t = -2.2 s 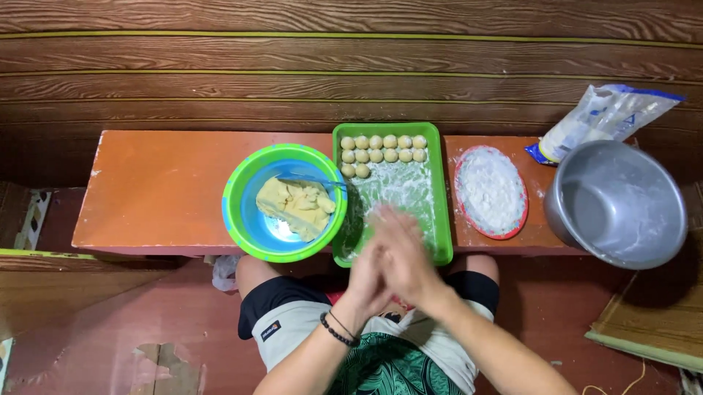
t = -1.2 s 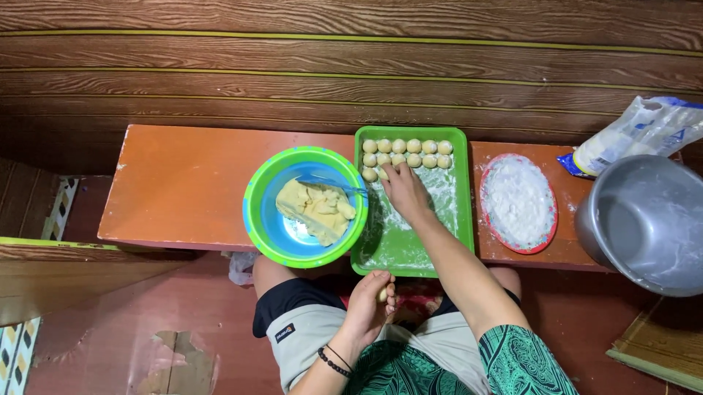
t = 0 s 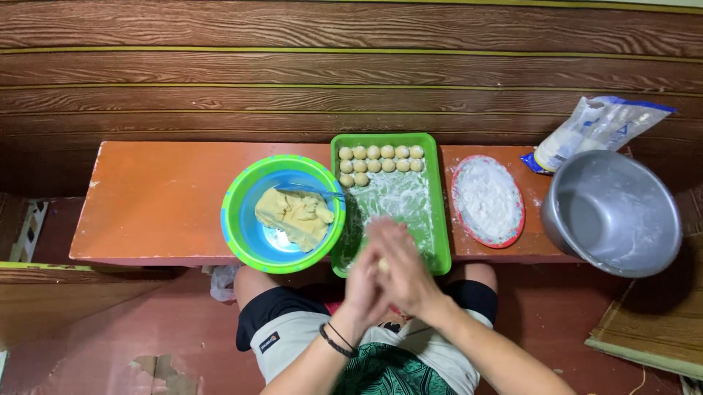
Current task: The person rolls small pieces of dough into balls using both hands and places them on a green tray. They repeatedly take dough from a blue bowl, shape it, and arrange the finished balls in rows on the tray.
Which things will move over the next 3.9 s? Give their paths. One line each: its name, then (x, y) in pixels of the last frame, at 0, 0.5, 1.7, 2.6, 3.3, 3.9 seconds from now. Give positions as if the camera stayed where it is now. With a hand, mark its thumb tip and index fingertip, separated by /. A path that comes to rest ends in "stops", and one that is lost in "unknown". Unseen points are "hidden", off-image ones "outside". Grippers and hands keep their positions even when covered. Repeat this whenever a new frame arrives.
small dough ball: (382, 266) hidden hidden (367, 249) (375, 251) (375, 256)
left hand: (379, 243)/(397, 236) (359, 300)/(368, 261) (392, 270)/(392, 271) (362, 231)/(379, 232) (366, 233)/(392, 224) (369, 238)/(394, 224)
right hand: (366, 274)/(363, 230) (384, 267)/(386, 229) (374, 253)/(367, 216) (404, 249)/(396, 234) (380, 262)/(384, 240) (379, 267)/(382, 243)

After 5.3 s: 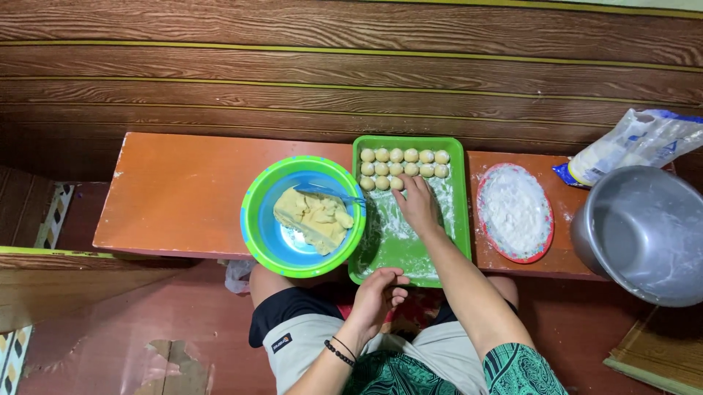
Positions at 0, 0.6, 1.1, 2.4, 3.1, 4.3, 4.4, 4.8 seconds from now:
large lump of yellow dough: (312, 218) (312, 218) (312, 218) (302, 232) (285, 227) (290, 241) (293, 243) (264, 250)
left hand: (391, 273)/(400, 272) (372, 243)/(383, 251) (327, 226)/(330, 203) (313, 201)/(312, 202) (281, 194)/(274, 193) (308, 201)/(305, 195) (304, 201)/(303, 194) (293, 209)/(308, 198)
right hand: (393, 190)/(398, 176) (385, 201)/(386, 183) (335, 213)/(337, 211) (317, 206)/(308, 191) (319, 192)/(323, 175) (324, 207)/(316, 192) (321, 209)/(316, 193) (305, 228)/(296, 208)

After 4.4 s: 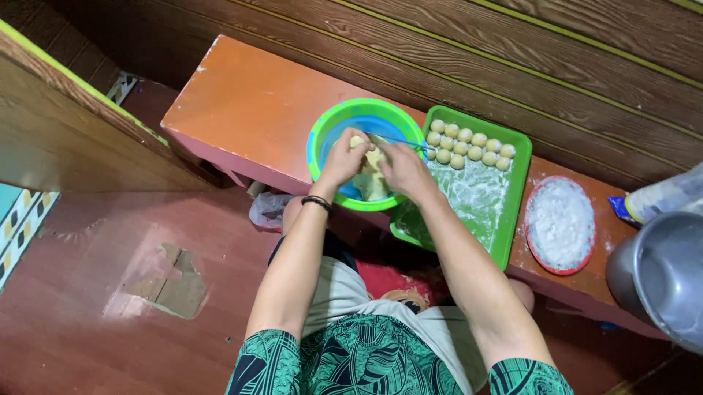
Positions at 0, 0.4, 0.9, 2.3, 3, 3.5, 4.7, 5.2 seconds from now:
piece of yellow dough: hidden (376, 164) (385, 166) (415, 193) (352, 165) (377, 174) (466, 205) (479, 223)
left hand: (367, 146)/(367, 140) (365, 143)/(382, 137) (396, 172)/(392, 150) (417, 188)/(422, 199) (351, 151)/(354, 147) (381, 176)/(381, 169) (467, 214)/(465, 203) (473, 239)/(476, 232)
right hand: (381, 159)/(379, 143) (370, 165)/(369, 142) (394, 170)/(396, 156) (427, 186)/(422, 170) (398, 147)/(394, 147) (385, 166)/(381, 158) (474, 207)/(476, 188) (484, 213)/(477, 199)

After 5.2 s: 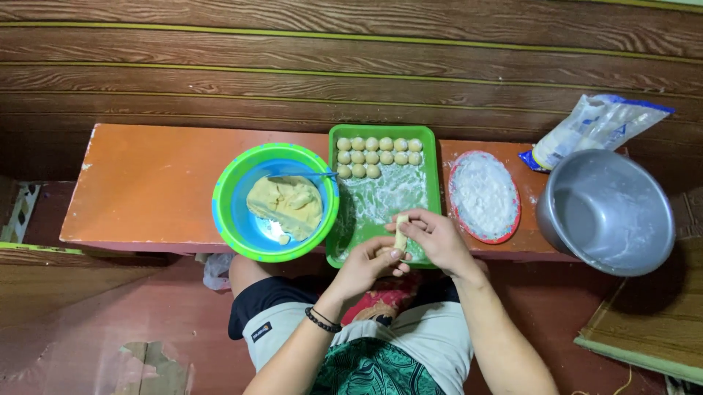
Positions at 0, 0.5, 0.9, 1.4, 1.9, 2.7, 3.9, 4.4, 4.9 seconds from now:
piece of yellow dough: (401, 234) (401, 235) (399, 224) (390, 220) (377, 223) (294, 261) (385, 224) (377, 214) (382, 213)
left hand: (400, 251)/(403, 241) (407, 256)/(414, 248) (402, 246)/(408, 240) (394, 250)/(397, 237) (387, 242)/(383, 219) (283, 241)/(299, 231) (386, 239)/(390, 234) (382, 233)/(386, 224) (386, 232)/(391, 221)
right hand: (400, 225)/(392, 212) (397, 224)/(399, 210) (395, 215)/(397, 201) (390, 201)/(393, 186) (374, 218)/(378, 199) (314, 197)/(315, 182) (381, 209)/(381, 198) unknown

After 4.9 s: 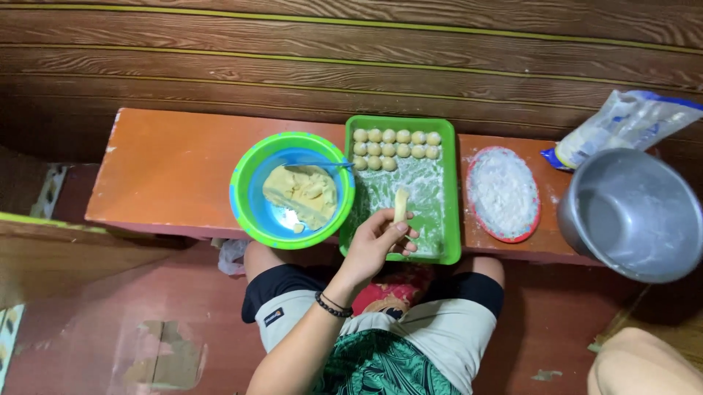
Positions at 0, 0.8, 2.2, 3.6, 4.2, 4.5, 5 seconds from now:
piece of yellow dough: (401, 205) (397, 223) (396, 220) (338, 203) (272, 196) (272, 194) (298, 197)
left hand: (405, 224)/(410, 213) (402, 247)/(408, 229) (396, 234)/(400, 230) (343, 209)/(348, 215) (272, 198)/(282, 200) (273, 198)/(281, 200) (298, 199)/(307, 199)
right hand: (676, 326)/(679, 310) (400, 217)/(398, 196) (397, 207)/(400, 196) (334, 194)/(328, 180) (324, 191)/(326, 183) (338, 198)/(340, 192) (400, 242)/(399, 232)

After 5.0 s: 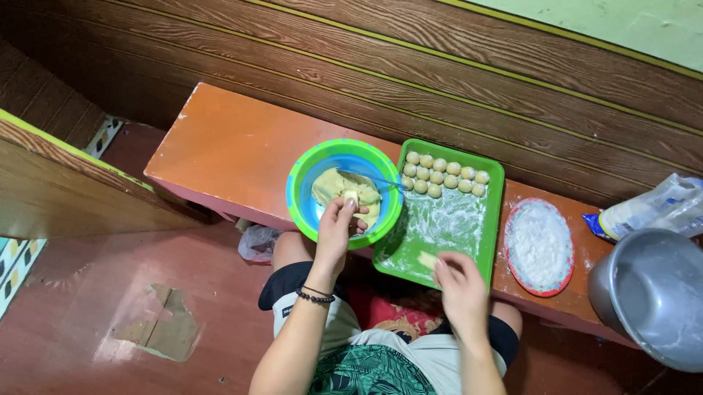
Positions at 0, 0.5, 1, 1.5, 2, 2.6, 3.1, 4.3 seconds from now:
piece of yellow dough: (350, 200) (378, 199) (406, 198) (457, 218) (425, 220) (342, 193) (368, 210) (431, 232)
small strip of dough: (428, 260) (455, 197) (471, 301) (479, 228) (445, 228) hidden hidden hidden
left hand: (351, 201)/(357, 204) (379, 190)/(384, 192) (407, 203)/(409, 206) (452, 224)/(459, 219) (427, 225)/(428, 223) (342, 196)/(348, 199) (372, 210)/(373, 212) (435, 240)/(435, 241)
right hand: (438, 266)/(438, 256) (467, 196)/(474, 168) (481, 307)/(476, 295) (485, 232)/(482, 219) (436, 229)/(439, 219) (375, 206)/(371, 201) (379, 218)/(375, 212) (441, 228)/(435, 221)

